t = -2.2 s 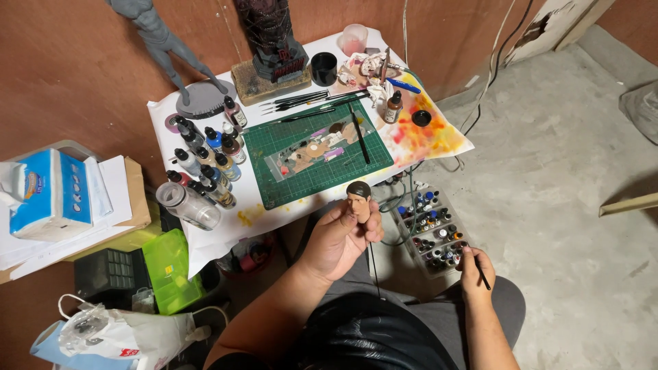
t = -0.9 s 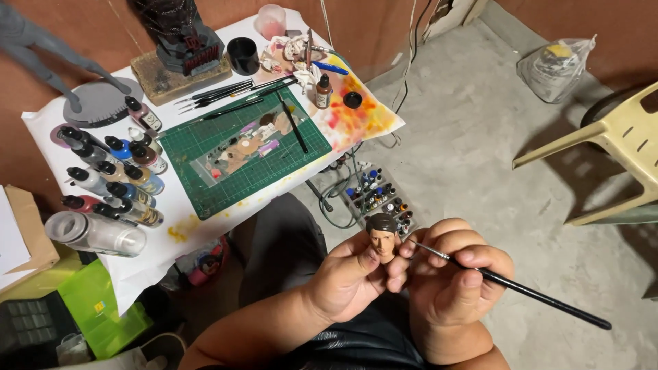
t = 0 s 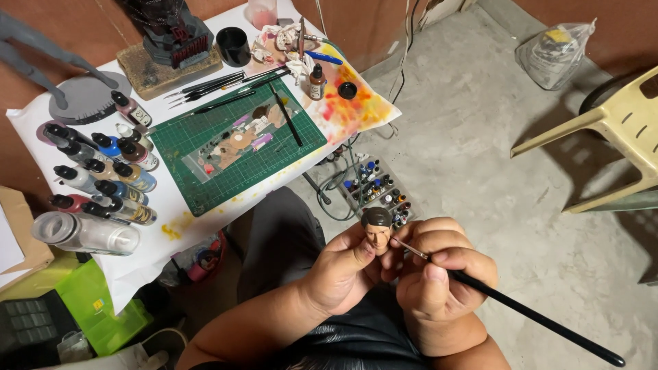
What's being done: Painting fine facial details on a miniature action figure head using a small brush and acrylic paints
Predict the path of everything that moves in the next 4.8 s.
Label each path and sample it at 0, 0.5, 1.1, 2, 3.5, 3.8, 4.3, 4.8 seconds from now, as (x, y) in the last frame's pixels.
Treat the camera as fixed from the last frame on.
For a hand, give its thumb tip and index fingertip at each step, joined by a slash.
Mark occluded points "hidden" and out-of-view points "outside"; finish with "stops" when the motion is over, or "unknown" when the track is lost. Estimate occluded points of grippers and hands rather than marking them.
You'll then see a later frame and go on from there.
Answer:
long black fine-tip paintbrush: (504, 300) (495, 291) (489, 289) (488, 287) stops
right hand: (438, 265)/(444, 262) (428, 255)/(433, 252) (420, 250)/(425, 248) (420, 248)/(425, 246) stops

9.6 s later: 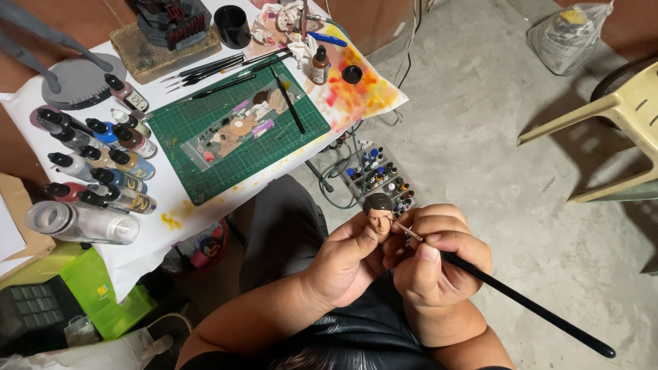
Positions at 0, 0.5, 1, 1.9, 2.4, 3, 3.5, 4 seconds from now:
long black fine-tip paintbrush: (501, 287) (502, 285) (504, 284) (504, 285) (509, 290) (478, 300) (471, 298) (469, 298)
right hand: (429, 245)/(437, 245) (431, 244)/(436, 243) (433, 243)/(440, 241) (432, 244)/(438, 241) (441, 250)/(448, 249) (423, 260)/(429, 259) (419, 253)/(423, 254) (415, 254)/(423, 254)

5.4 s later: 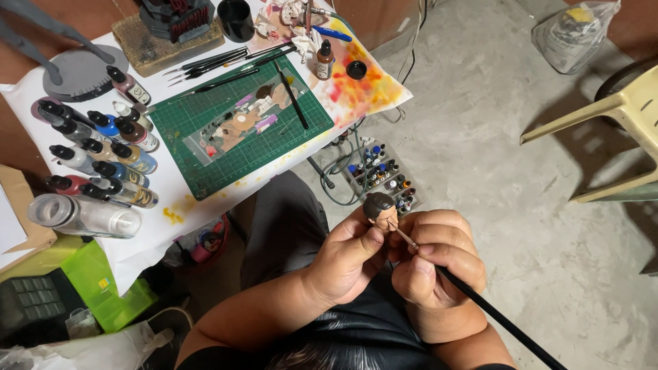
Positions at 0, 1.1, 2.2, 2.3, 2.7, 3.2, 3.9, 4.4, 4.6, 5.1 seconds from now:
miniature figure head on a thin stick: (381, 211) (381, 211) (374, 197) (374, 198) (374, 199) (373, 199) (358, 190) (341, 176) (331, 174) (354, 195)
long black fine-tip paintbrush: (477, 299) (480, 298) (512, 257) (514, 253) (512, 249) (506, 249) (508, 253) (505, 253) (499, 246) (489, 263)
left hand: (381, 229)/(385, 234) (381, 231)/(387, 235) (376, 213)/(382, 212) (375, 212)/(381, 212) (377, 216)/(378, 215) (375, 216)/(379, 214) (358, 200)/(374, 196) (341, 185)/(354, 182) (332, 184)/(344, 178) (357, 205)/(371, 200)
right hand: (426, 251)/(430, 254) (426, 254)/(430, 255) (464, 233)/(460, 229) (468, 230)/(464, 224) (470, 228)/(467, 221) (464, 228)/(460, 223) (457, 230)/(454, 224) (461, 225)/(454, 217) (451, 220)/(443, 213) (434, 233)/(435, 229)

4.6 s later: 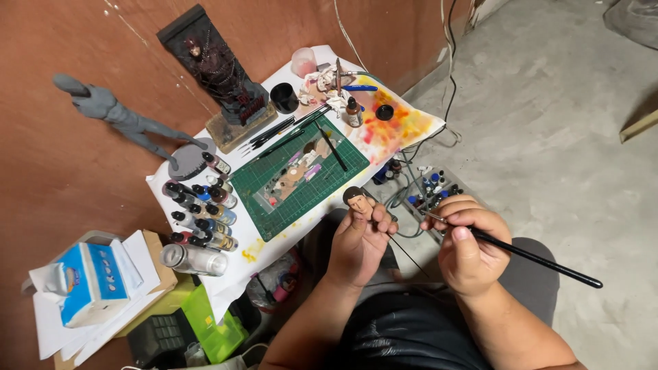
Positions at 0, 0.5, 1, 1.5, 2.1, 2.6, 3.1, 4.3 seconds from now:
miniature figure head on a thin stick: (358, 202) (378, 218) (382, 215) (382, 212) (382, 212) (383, 212) (383, 212) (377, 210)
long black fine-tip paintbrush: (511, 249) (496, 264) (488, 255) (484, 249) (484, 250) (484, 251) (485, 252) (486, 261)
left hand: (360, 211)/(371, 205) (380, 226)/(395, 221) (385, 222)/(395, 221) (385, 219)/(396, 219) (385, 218)/(394, 221) (384, 218)/(393, 224) (387, 220)/(397, 221) (379, 218)/(392, 215)
right hand: (458, 228)/(452, 223) (438, 241)/(440, 238) (433, 234)/(435, 233) (432, 229)/(434, 228) (430, 230)/(432, 230) (430, 230)/(432, 230) stops

